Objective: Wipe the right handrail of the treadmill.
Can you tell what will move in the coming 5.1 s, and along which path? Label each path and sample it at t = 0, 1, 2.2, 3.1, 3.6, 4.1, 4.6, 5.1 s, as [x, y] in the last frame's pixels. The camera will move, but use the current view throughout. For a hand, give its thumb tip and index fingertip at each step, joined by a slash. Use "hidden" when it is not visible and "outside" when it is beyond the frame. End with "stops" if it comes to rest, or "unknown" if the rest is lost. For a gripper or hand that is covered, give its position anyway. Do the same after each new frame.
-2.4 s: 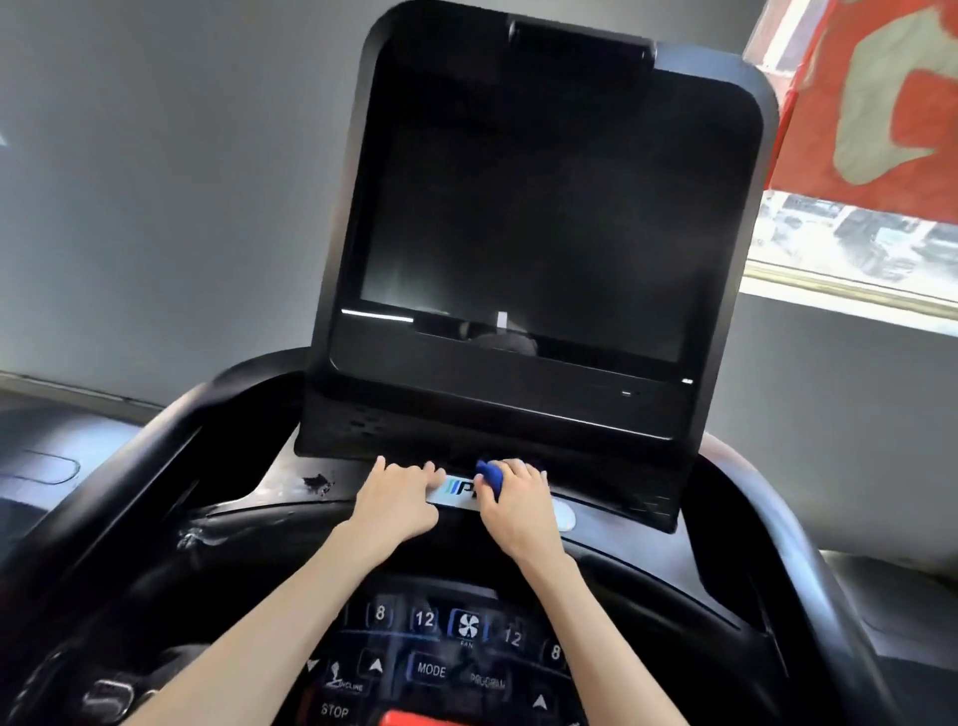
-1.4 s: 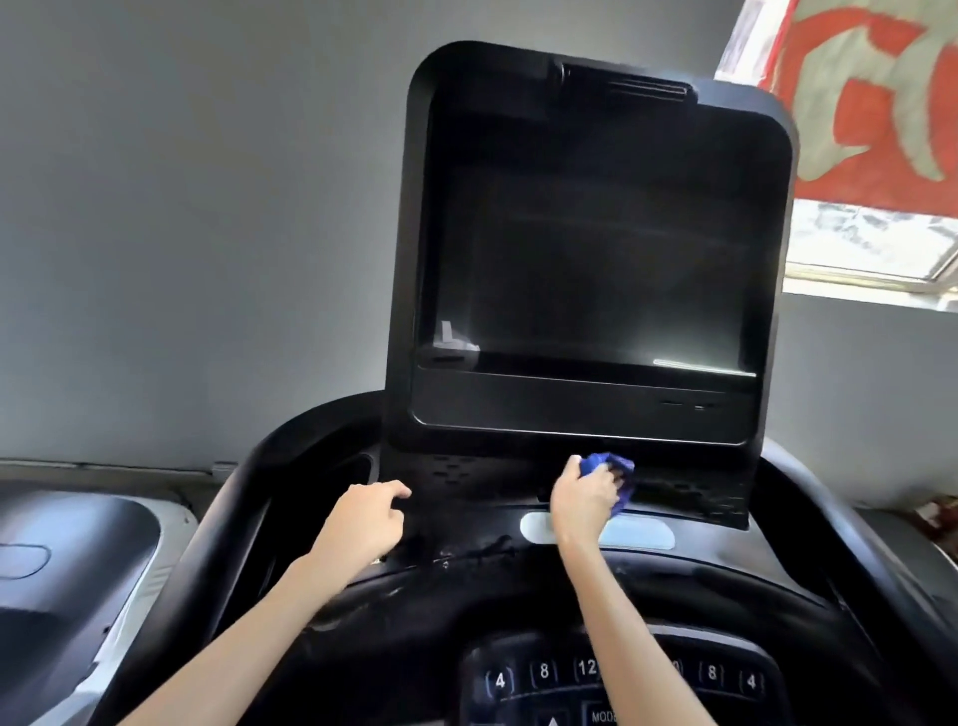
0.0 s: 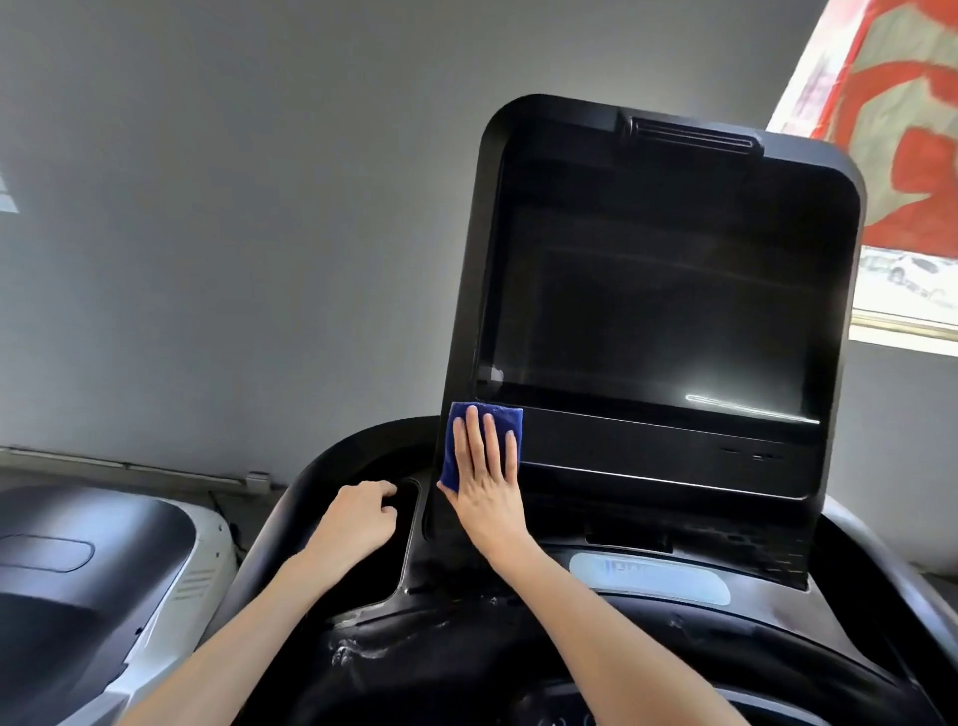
blue cleaning cloth: [485, 439] [602, 449] [759, 580] [569, 545] [498, 543] [422, 536] [413, 472] [399, 481]
left hand: [381, 504]/[393, 480] [524, 503]/[525, 474] [612, 548]/[603, 517] [413, 567]/[431, 533] [347, 576]/[369, 543] [312, 572]/[329, 533] [308, 581]/[258, 540] [299, 574]/[258, 538]
right hand: [442, 484]/[467, 421] [581, 505]/[595, 435] [757, 580]/[741, 544] [536, 570]/[539, 519] [468, 576]/[475, 522] [390, 568]/[408, 518] [395, 491]/[412, 473] [393, 495]/[413, 463]

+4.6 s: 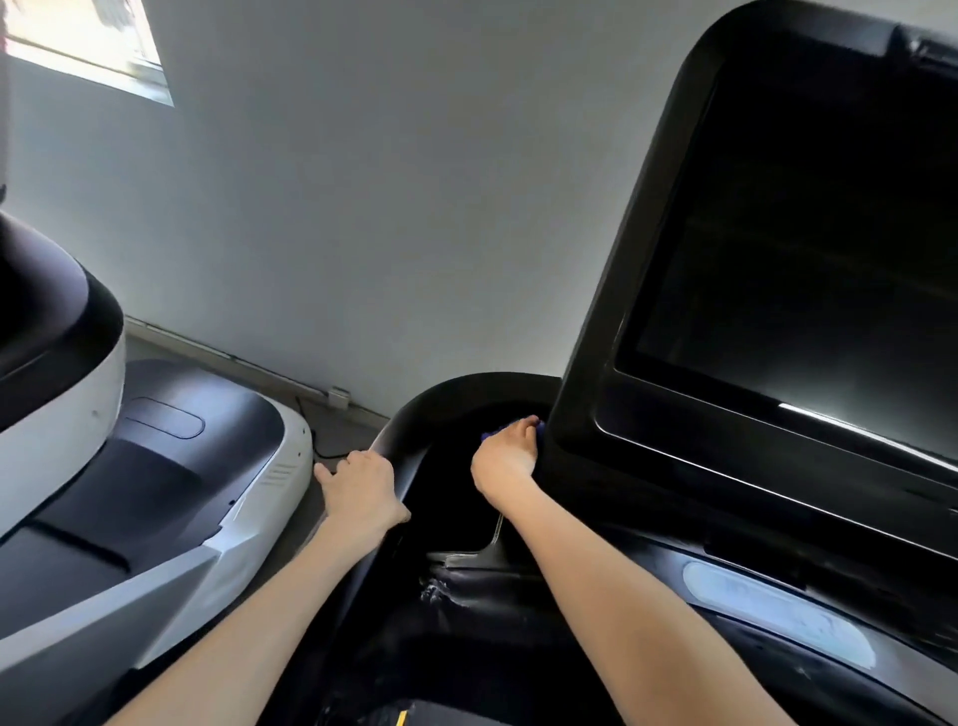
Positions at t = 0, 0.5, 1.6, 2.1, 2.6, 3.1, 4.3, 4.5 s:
blue cleaning cloth: [516, 430] [503, 436] [540, 461] [540, 511] [552, 499] [554, 424] [548, 476] [664, 517]
left hand: [404, 512]/[363, 461] [396, 503]/[363, 459] [412, 505]/[365, 459] [406, 507]/[361, 457] [471, 529]/[482, 498] [456, 553]/[478, 547] [451, 528]/[473, 522] [432, 531]/[453, 524]
right hand: [497, 445]/[513, 430] [496, 449]/[520, 420] [519, 472]/[523, 451] [555, 554]/[547, 540] [564, 532]/[548, 475] [524, 452]/[525, 425] [529, 510]/[537, 466] [616, 530]/[639, 519]

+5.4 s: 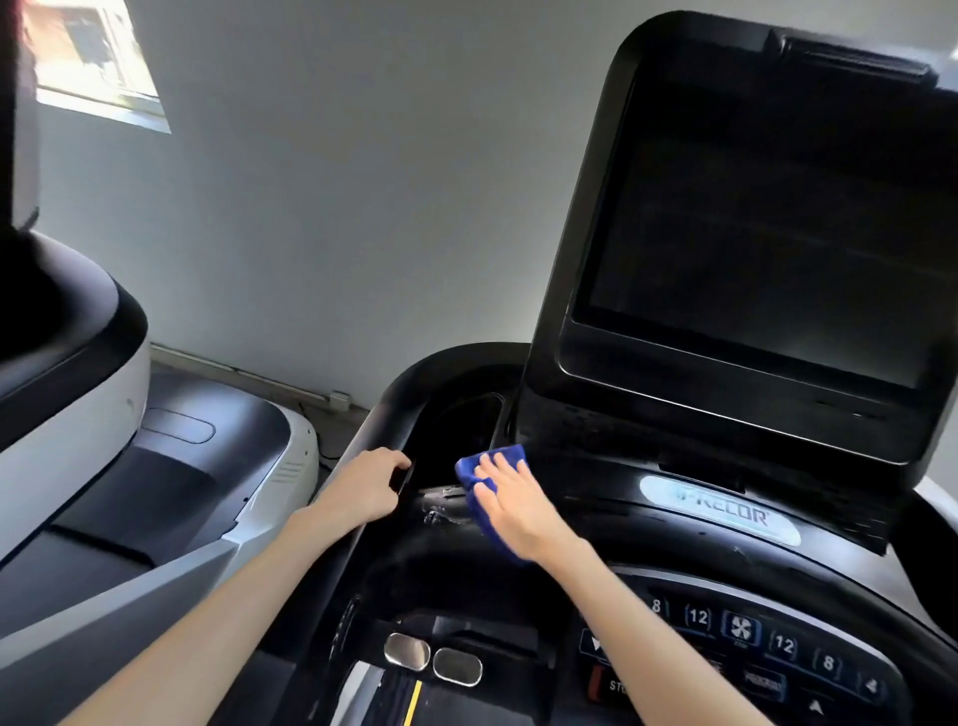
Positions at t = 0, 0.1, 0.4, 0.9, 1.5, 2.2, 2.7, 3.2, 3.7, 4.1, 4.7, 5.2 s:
blue cleaning cloth: [488, 476] [451, 480] [472, 476] [438, 487] [422, 497] [395, 462] [415, 492] [418, 491] [416, 471] [348, 456] [344, 449] [329, 475]
left hand: [378, 485]/[407, 455] [372, 496]/[383, 446] [366, 531]/[320, 453] [361, 539]/[319, 497] [363, 537]/[318, 504] [298, 526]/[304, 506] [360, 528]/[319, 490] [339, 568]/[273, 540] [228, 628]/[246, 592] [231, 631]/[243, 582] [214, 663]/[226, 608] [191, 665]/[204, 637]
right hand: [479, 479]/[477, 458] [436, 501]/[440, 499] [457, 512]/[471, 504] [425, 528]/[437, 505] [397, 547]/[407, 531] [396, 476]/[392, 457] [407, 547]/[399, 539] [401, 544]/[408, 521] [431, 444]/[425, 430] [349, 457]/[331, 448] [335, 469]/[323, 459] [317, 494]/[303, 484]

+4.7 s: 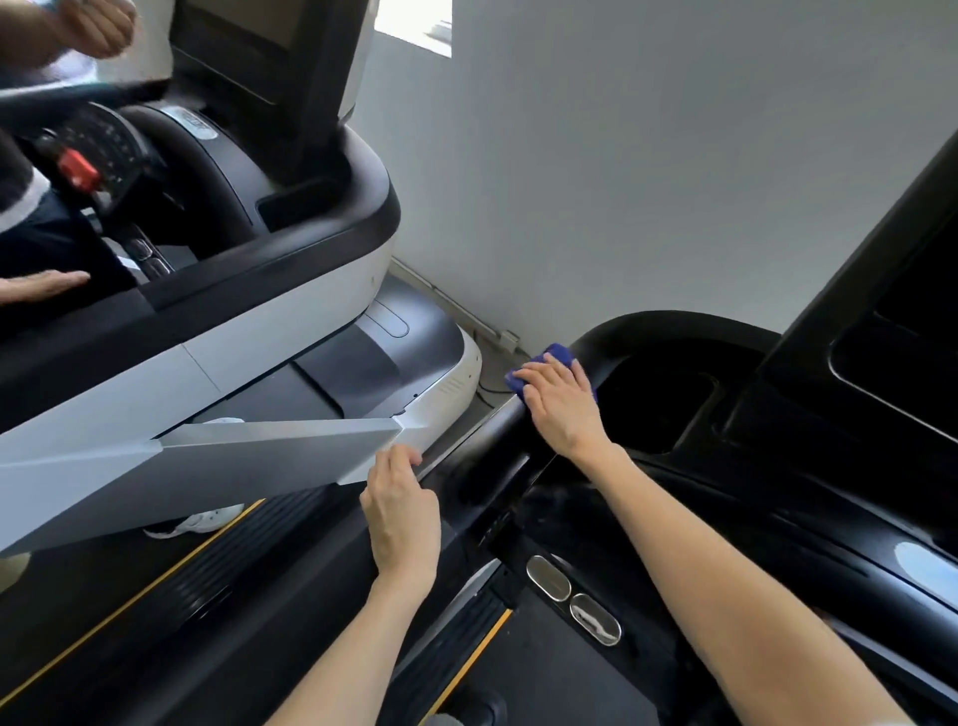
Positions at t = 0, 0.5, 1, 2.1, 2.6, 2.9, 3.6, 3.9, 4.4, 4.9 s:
blue cleaning cloth: [542, 371] [521, 391] [543, 413] [617, 440] [745, 475] [652, 449] [772, 489] [891, 555] outside outside
left hand: [400, 501]/[417, 463] [385, 494]/[396, 478] [406, 501]/[412, 475] [413, 500]/[422, 476] [447, 507]/[472, 463] [595, 481]/[607, 427] [670, 502]/[683, 475] [714, 487]/[721, 473] [879, 557]/[901, 518] outside
right hand: [532, 385]/[517, 375] [508, 402]/[494, 390] [519, 443]/[525, 412] [595, 469]/[591, 450] [695, 492]/[725, 469] [616, 471]/[629, 430] [713, 503]/[747, 454] [846, 554]/[887, 511] [902, 591]/[956, 545] outside

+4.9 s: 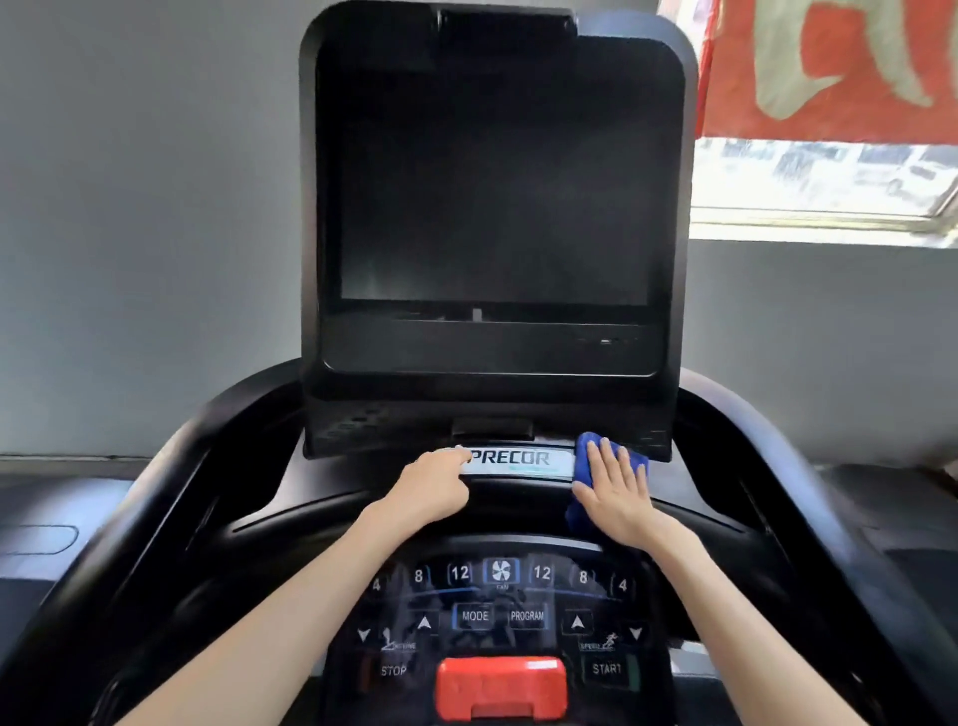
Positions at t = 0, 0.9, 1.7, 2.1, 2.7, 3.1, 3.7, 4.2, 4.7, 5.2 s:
blue cleaning cloth: [602, 472] [598, 452] [611, 457] [535, 446] [476, 440] [484, 448] [510, 449] [682, 488] [663, 475] [673, 486]
left hand: [449, 480]/[469, 451] [556, 501]/[541, 443] [531, 512]/[493, 446] [527, 513]/[488, 435] [524, 508]/[455, 441] [523, 509]/[452, 433] [491, 494]/[456, 442] [562, 526]/[540, 441] [572, 520]/[557, 455] [572, 521]/[562, 461]
right hand: [579, 479]/[595, 438] [581, 468]/[582, 432] [609, 453]/[594, 432] [522, 439]/[508, 432] [489, 442]/[475, 429] [479, 444]/[466, 426] [486, 466]/[486, 426] [676, 496]/[670, 463] [655, 488]/[647, 462] [670, 508]/[660, 481]

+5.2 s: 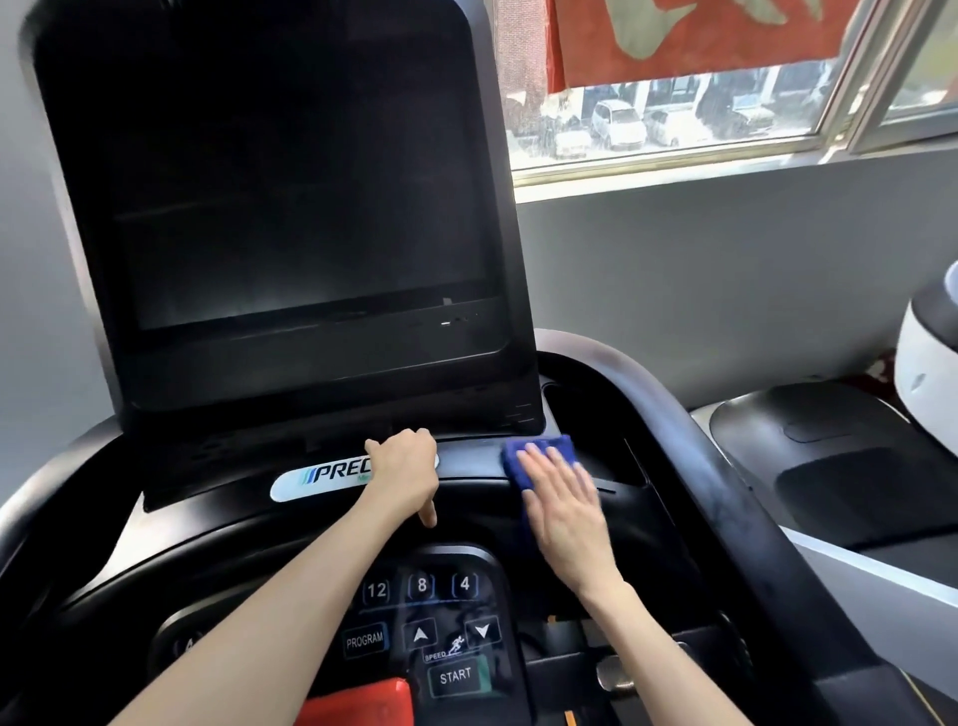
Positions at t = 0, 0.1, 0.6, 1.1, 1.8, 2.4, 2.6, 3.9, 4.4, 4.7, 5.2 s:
blue cleaning cloth: [536, 461] [607, 492] [608, 495] [639, 502] [741, 498] [734, 530] [722, 536] [673, 450] [686, 467] [741, 550] [736, 530]
left hand: [431, 521]/[419, 458] [431, 521]/[419, 460] [427, 524]/[419, 468] [429, 511]/[428, 447] [531, 517]/[518, 470] [532, 519]/[521, 470] [531, 518]/[522, 467] [530, 514]/[516, 472] [522, 507]/[529, 427] [571, 502]/[576, 463] [583, 602]/[585, 587]
right hand: [531, 486]/[527, 457] [592, 492]/[594, 468] [600, 497]/[602, 465] [634, 485]/[625, 476] [702, 503]/[739, 471] [748, 463]/[760, 480] [699, 490]/[763, 485] [644, 475]/[706, 415] [648, 481]/[723, 431] [702, 570]/[793, 507] [696, 516]/[757, 478]

